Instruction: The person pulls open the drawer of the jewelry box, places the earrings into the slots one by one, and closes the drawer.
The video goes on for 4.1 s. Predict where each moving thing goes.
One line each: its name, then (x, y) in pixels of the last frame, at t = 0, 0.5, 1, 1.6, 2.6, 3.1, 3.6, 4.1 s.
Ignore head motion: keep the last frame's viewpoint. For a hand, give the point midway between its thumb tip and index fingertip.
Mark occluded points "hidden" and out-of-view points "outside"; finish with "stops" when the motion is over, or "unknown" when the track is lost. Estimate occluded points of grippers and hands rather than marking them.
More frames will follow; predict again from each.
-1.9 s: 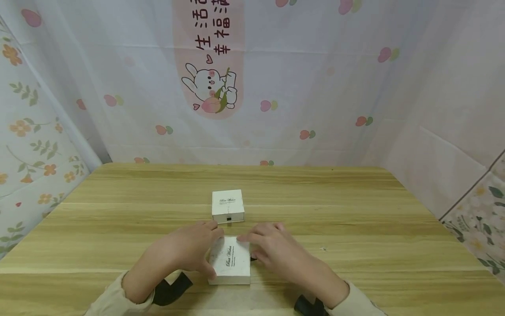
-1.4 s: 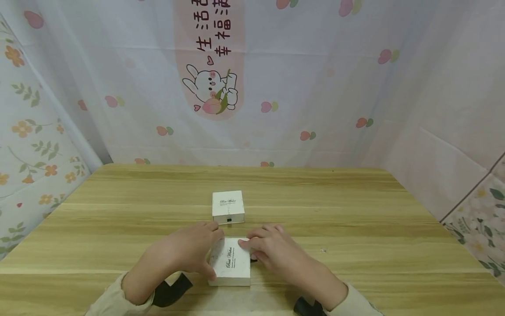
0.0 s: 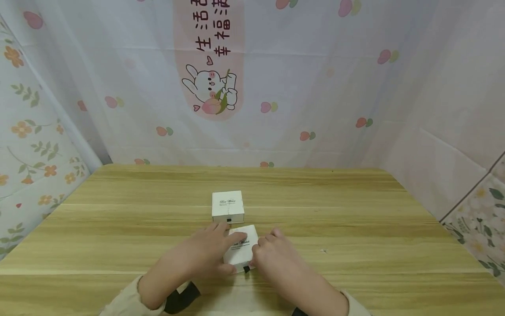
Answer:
white jewelry box: (241, 248) (244, 247) (251, 245) (259, 240) (269, 224) (272, 217) (276, 213) (276, 208)
left hand: (242, 255) (244, 251) (250, 252) (258, 247) (270, 230) (275, 223) (276, 217) (276, 213)
right hand: (258, 264) (264, 265) (272, 263) (278, 256) (285, 232) (288, 226) (292, 224) (292, 219)

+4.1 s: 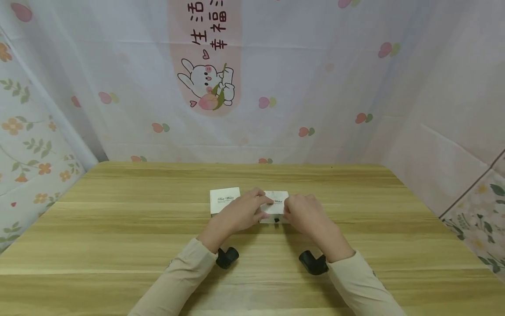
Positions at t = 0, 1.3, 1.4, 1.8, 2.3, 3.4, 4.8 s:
white jewelry box: (225, 199) (225, 199) (229, 207) (227, 204) (228, 205) (231, 217) (231, 233)
left hand: (274, 211) (253, 196) (247, 195) (230, 200) (227, 208) (227, 221) (223, 237)
right hand: (291, 216) (264, 211) (255, 214) (242, 223) (243, 226) (248, 231) (250, 246)

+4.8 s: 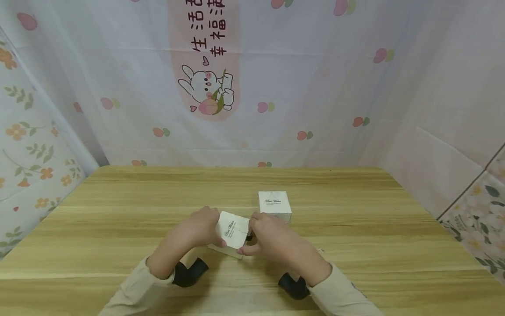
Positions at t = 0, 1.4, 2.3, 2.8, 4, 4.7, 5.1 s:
white jewelry box: (230, 233) (234, 243) (230, 255) (228, 261) stops
left hand: (223, 240) (241, 243) (236, 256) (235, 263) stops
right hand: (249, 248) (251, 250) (246, 262) (244, 267) (242, 259) (247, 264) (249, 265)

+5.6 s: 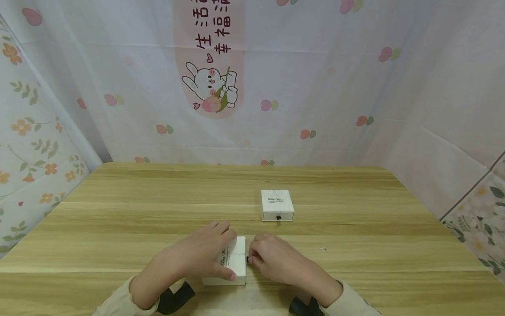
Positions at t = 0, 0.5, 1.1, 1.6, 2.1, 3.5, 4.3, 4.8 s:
right hand: (254, 262) (256, 261) (259, 261) (262, 262) (266, 261) (247, 262) (254, 260) (258, 261)

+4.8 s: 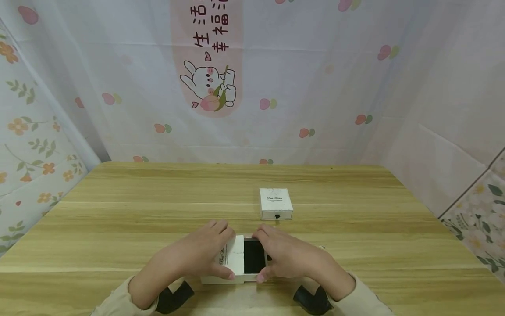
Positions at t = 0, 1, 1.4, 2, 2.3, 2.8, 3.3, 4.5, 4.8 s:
white box drawer with black lining: (255, 259) (263, 259) (266, 260) (269, 259) stops
left hand: (235, 260) (236, 260) (235, 260) (235, 260) (236, 259) (251, 252) (261, 256) stops
right hand: (257, 260) (273, 261) (277, 263) (280, 262) (280, 262) (281, 263) (280, 262) (279, 258) (286, 243)

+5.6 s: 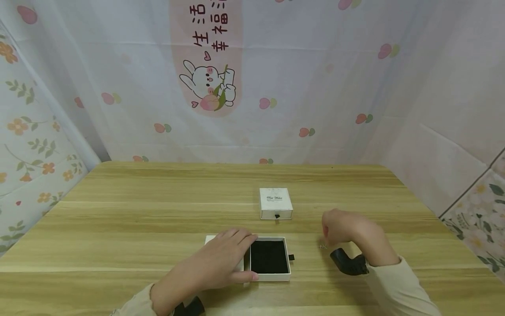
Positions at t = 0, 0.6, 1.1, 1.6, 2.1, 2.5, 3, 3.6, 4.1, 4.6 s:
small silver earring: (324, 248) hidden hidden (322, 243) (320, 237) (316, 233) (307, 231) (294, 230) (281, 232) (271, 238)
right hand: (335, 246) (333, 252) (335, 249) (336, 241) (331, 237) (322, 235) (313, 233) (300, 233) (287, 237) (277, 239)

